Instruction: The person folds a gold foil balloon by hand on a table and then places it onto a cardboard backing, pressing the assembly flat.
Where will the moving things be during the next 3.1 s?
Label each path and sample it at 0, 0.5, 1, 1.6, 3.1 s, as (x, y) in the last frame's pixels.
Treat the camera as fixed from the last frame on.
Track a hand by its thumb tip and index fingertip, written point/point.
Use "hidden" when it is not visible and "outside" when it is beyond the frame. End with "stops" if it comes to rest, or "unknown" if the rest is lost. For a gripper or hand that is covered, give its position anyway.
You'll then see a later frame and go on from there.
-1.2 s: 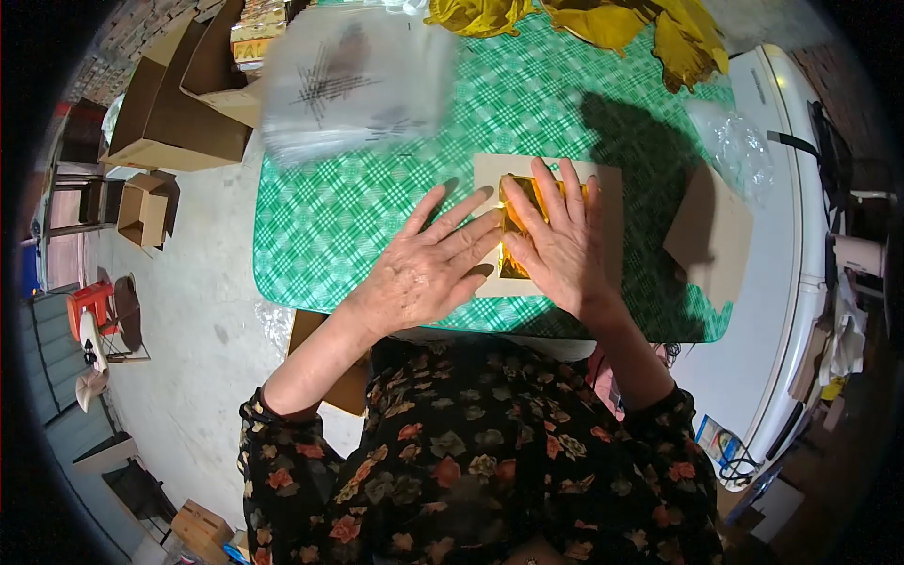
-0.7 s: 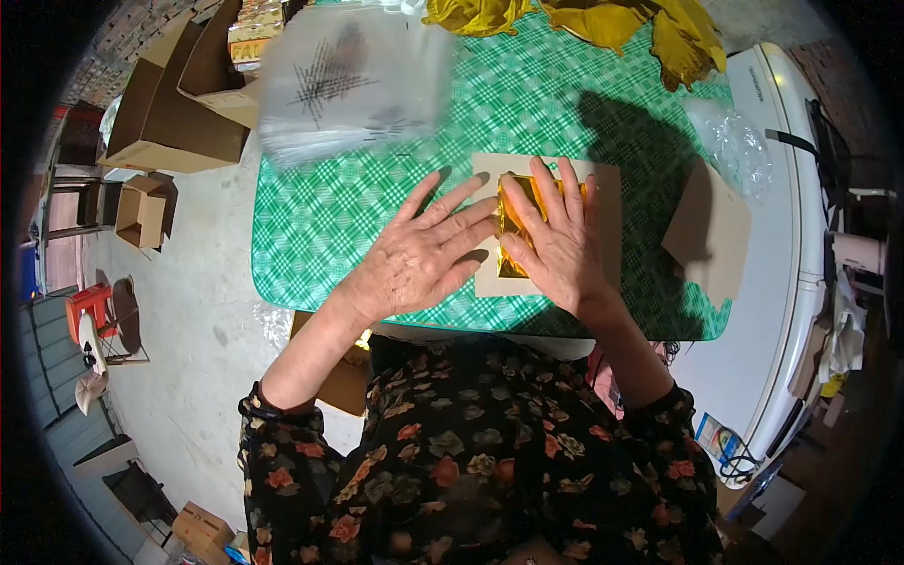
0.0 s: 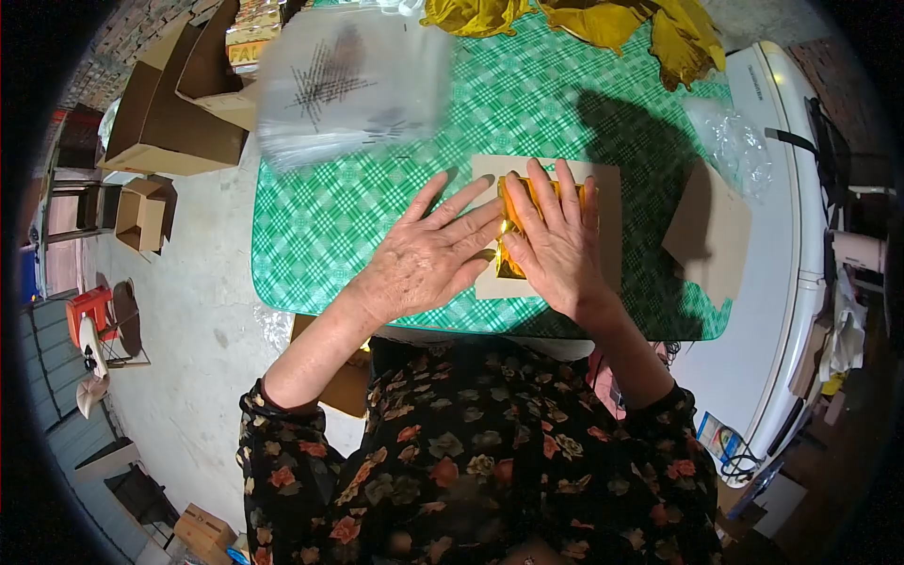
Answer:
folded gold foil balloon: (545, 229) (545, 229) (546, 231) (546, 233) (555, 278)
cardboard backing card with hang slot: (547, 227) (547, 227) (548, 229) (547, 230) (550, 271)
left hand: (482, 265)/(500, 217) (484, 269)/(501, 223) (492, 271)/(509, 233) (492, 270)/(502, 238) (557, 283)/(564, 224)
right hand: (505, 235)/(511, 180) (500, 239)/(501, 186) (500, 248)/(502, 188) (535, 269)/(551, 206) (602, 350)/(615, 332)

